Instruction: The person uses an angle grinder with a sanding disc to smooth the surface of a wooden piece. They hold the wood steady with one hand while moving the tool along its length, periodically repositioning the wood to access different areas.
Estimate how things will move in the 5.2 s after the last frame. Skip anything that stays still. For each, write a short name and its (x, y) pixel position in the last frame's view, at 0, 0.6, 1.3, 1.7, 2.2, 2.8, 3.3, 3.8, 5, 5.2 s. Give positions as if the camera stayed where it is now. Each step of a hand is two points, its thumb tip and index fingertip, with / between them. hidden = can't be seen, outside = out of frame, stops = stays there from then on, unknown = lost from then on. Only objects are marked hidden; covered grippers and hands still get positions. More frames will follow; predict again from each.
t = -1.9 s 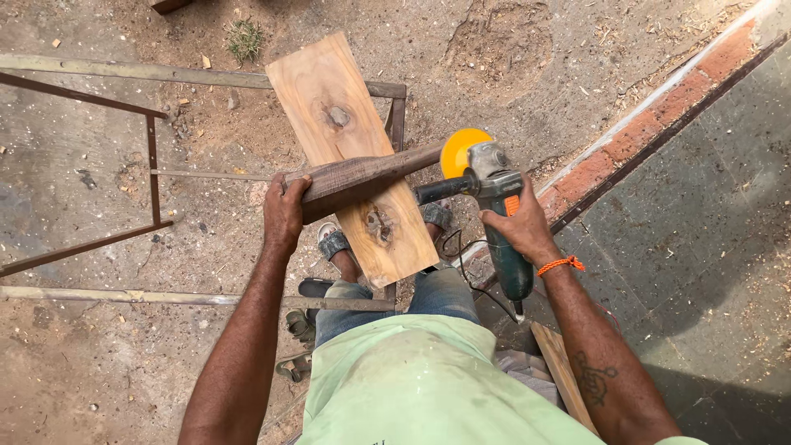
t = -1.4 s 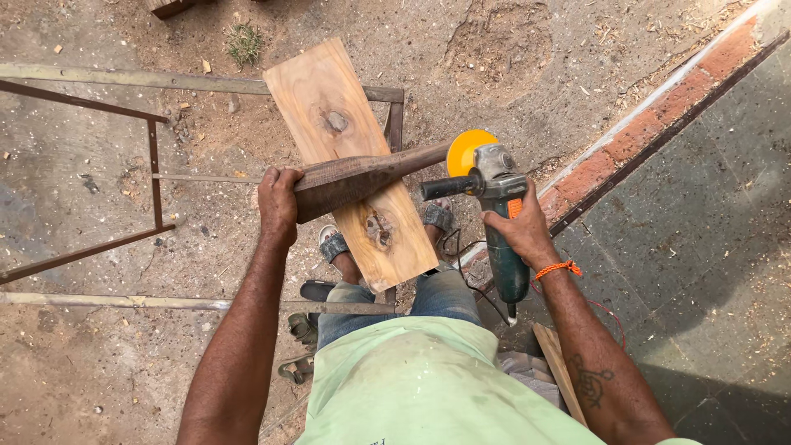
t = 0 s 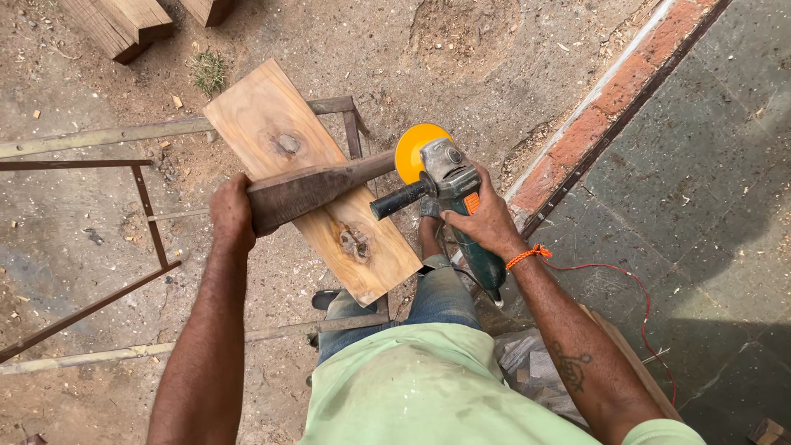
angle grinder with yellow sanding disc: (456, 198) (505, 229) (451, 229) (457, 215) (465, 207) (505, 208) (472, 216) (475, 221) (465, 210) (465, 221)
dark tapered wooden piece: (329, 183) (329, 174) (348, 182) (350, 196) (351, 198) (343, 199) (332, 189) (324, 183) (319, 162) (319, 157)
left hand: (242, 178)/(254, 184) (239, 159)/(245, 178) (303, 247)/(278, 196) (306, 257)/(286, 206) (303, 260)/(283, 208) (276, 242)/(268, 194) (305, 226)/(301, 170) (291, 206)/(307, 163) (285, 186)/(301, 142) (280, 179)/(289, 138)
right hand: (444, 216)/(471, 161) (498, 241)/(508, 217) (440, 252)/(466, 186) (445, 233)/(473, 175) (452, 226)/(480, 170) (493, 219)/(511, 187) (473, 231)/(475, 195) (475, 230)/(469, 208) (464, 224)/(462, 197) (463, 237)/(462, 204)

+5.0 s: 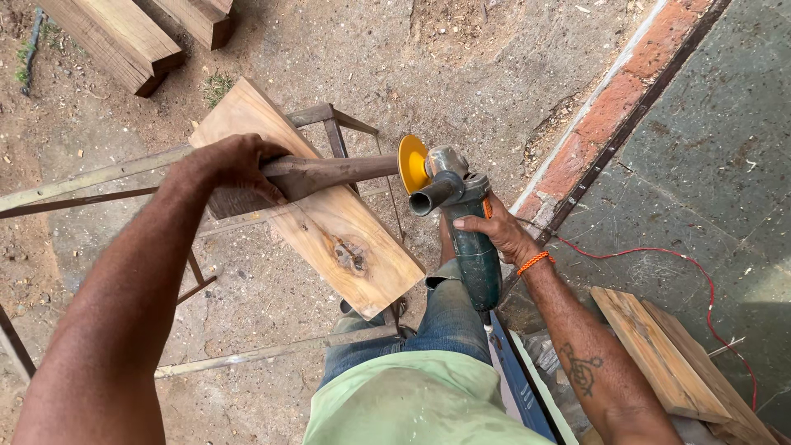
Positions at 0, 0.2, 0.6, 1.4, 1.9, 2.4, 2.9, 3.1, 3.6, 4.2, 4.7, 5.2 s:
angle grinder with yellow sanding disc: (463, 208) (465, 220) (492, 228) (459, 226) (470, 216) (471, 223) (457, 206) (451, 200) (476, 179) (458, 240) (395, 267) (436, 240)
dark tapered wooden piece: (309, 176) (308, 170) (315, 187) (303, 223) (305, 225) (308, 232) (313, 239) (314, 237) (302, 189) (238, 218) stops
left hand: (277, 206)/(290, 157) (270, 199)/(277, 155) (288, 240)/(273, 179) (272, 267)/(276, 214) (271, 257)/(288, 226) (274, 274)/(285, 234) (287, 287)/(276, 239) (299, 286)/(281, 241) (327, 249)/(278, 225) outside/(189, 417) outside (181, 426)/(217, 369)
right hand: (462, 224)/(462, 192) (461, 239)/(462, 201) (490, 240)/(481, 222) (456, 250)/(454, 206) (466, 229)/(455, 210) (469, 235)/(458, 226) (458, 204)/(444, 211) (454, 201)/(439, 214) (479, 192)/(462, 188) (446, 269)/(466, 218) (387, 297)/(395, 239) (426, 289)/(446, 222)

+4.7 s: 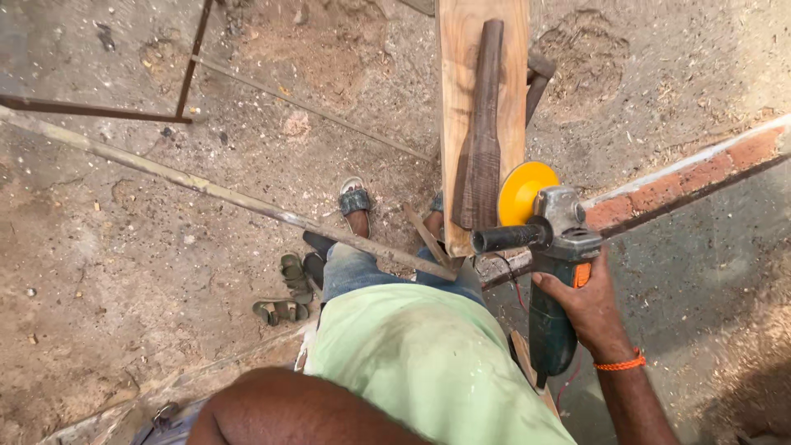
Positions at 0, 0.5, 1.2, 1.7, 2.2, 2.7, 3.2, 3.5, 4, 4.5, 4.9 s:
angle grinder with yellow sanding disc: (560, 257) (593, 257) (549, 265) (531, 223) (523, 236) (526, 218) (576, 265) (589, 260) (557, 272) (537, 248) (529, 241)
dark tapered wooden piece: (484, 127) (484, 127) (484, 127) (484, 127) (484, 127) (484, 127) (484, 127) (484, 127) (513, 123) (534, 100) (531, 99)
left hand: (590, 430)/(617, 377) (587, 305)/(620, 269) (514, 280)/(486, 237) (540, 228)/(479, 221) (532, 246)/(475, 225) (534, 228)/(474, 215) (450, 211)/(427, 187) (456, 199)/(434, 176) (523, 50)/(515, 20) (538, 17)/(527, 19) (549, 23)/(538, 26)
right hand: (536, 277)/(569, 236) (561, 290)/(600, 248) (523, 288)/(575, 231) (527, 252)/(559, 198) (515, 262)/(546, 206) (520, 249)/(548, 202) (559, 285)/(579, 256) (575, 282)/(593, 249) (533, 302)/(585, 243) (513, 271)/(569, 211) (506, 269)/(563, 208)

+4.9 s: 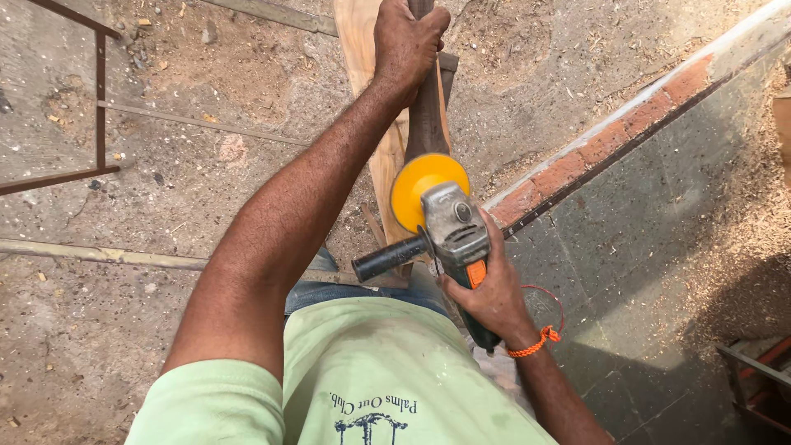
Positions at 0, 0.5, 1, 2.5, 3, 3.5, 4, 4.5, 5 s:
angle grinder with yellow sanding disc: (460, 250) (472, 261) (490, 283) (470, 261) (468, 239) (451, 221) (463, 192) (480, 221) (475, 222)
dark tapered wooden piece: (426, 117) (423, 118) (412, 127) (395, 125) (412, 116) (404, 104) (407, 95) (413, 106) (409, 108)
left hand: (440, 24)/(431, 28) (435, 18)/outside (431, 2)/(429, 11) outside/(409, 6) outside outside outside outside outside
right hand: (443, 281)/(485, 212) (450, 286)/(495, 218) (467, 314)/(515, 252) (451, 288)/(491, 224) (447, 262)/(492, 200) (441, 250)/(474, 182) (450, 220)/(486, 146) (463, 245)/(502, 179) (460, 249)/(496, 182)

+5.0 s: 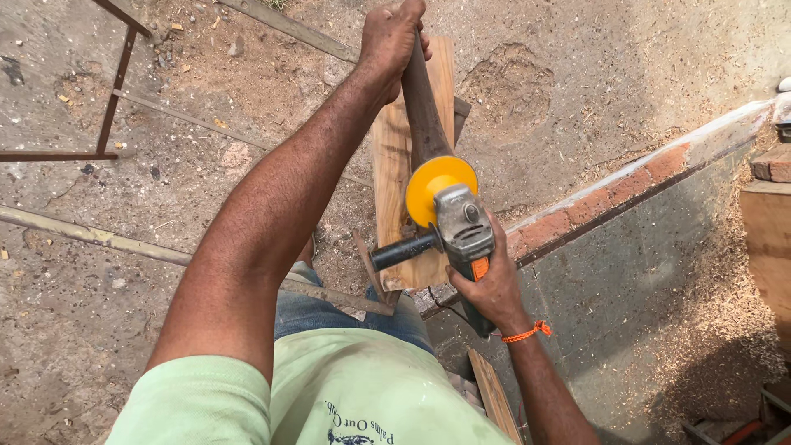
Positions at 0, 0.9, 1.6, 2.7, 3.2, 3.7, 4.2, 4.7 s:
angle grinder with yellow sanding disc: (466, 245) (450, 249) (459, 248) (458, 262) (451, 253) (457, 244) (457, 264) (457, 261)
dark tapered wooden piece: (424, 124) (428, 121) (408, 123) (412, 126) (415, 121) (414, 120) (417, 129) (424, 115)
left hand: (421, 7)/(419, 26) (431, 4)/(427, 24) (392, 7)/(396, 23) outside/(414, 22) (411, 1)/(418, 32) (416, 5)/(420, 29) outside/(418, 19) outside/(421, 3)
right hand: (449, 270)/(490, 209) (435, 275)/(480, 218) (441, 276)/(484, 218) (438, 285)/(481, 225) (437, 280)/(476, 218) (442, 272)/(484, 210) (438, 289)/(478, 227) (436, 282)/(482, 225)

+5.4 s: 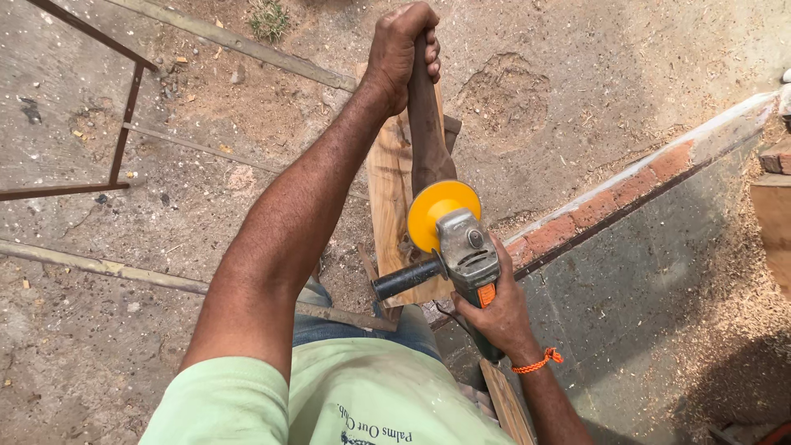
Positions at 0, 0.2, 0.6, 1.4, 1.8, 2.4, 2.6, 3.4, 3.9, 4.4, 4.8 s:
angle grinder with yellow sanding disc: (471, 271) (463, 263) (469, 277) (465, 280) (455, 271) (450, 253) (451, 255) (551, 339) (589, 330) (503, 271) (509, 266)
dark tapered wooden piece: (426, 136) (425, 136) (420, 143) (413, 154) (416, 147) (421, 139) (418, 139) (427, 153) (442, 214) (400, 230) (398, 234)
left hand: (431, 22)/(429, 38) (437, 21)/(436, 37) (436, 22)/(435, 37) (427, 25)/(423, 39) (423, 29)/(421, 43) (429, 26)/(428, 41) (426, 27)/(426, 47) (458, 240)/(409, 179) (386, 263)/(370, 209) (341, 290)/(323, 228) (336, 290)/(324, 229)
right hand: (453, 295)/(492, 232) (445, 289)/(487, 227) (449, 302)/(491, 243) (444, 303)/(483, 243) (438, 297)/(477, 234) (438, 278)/(475, 217) (437, 278)/(474, 218) (533, 350)/(563, 329) (584, 337)/(591, 308) (484, 290)/(525, 241) (488, 288)/(521, 240)

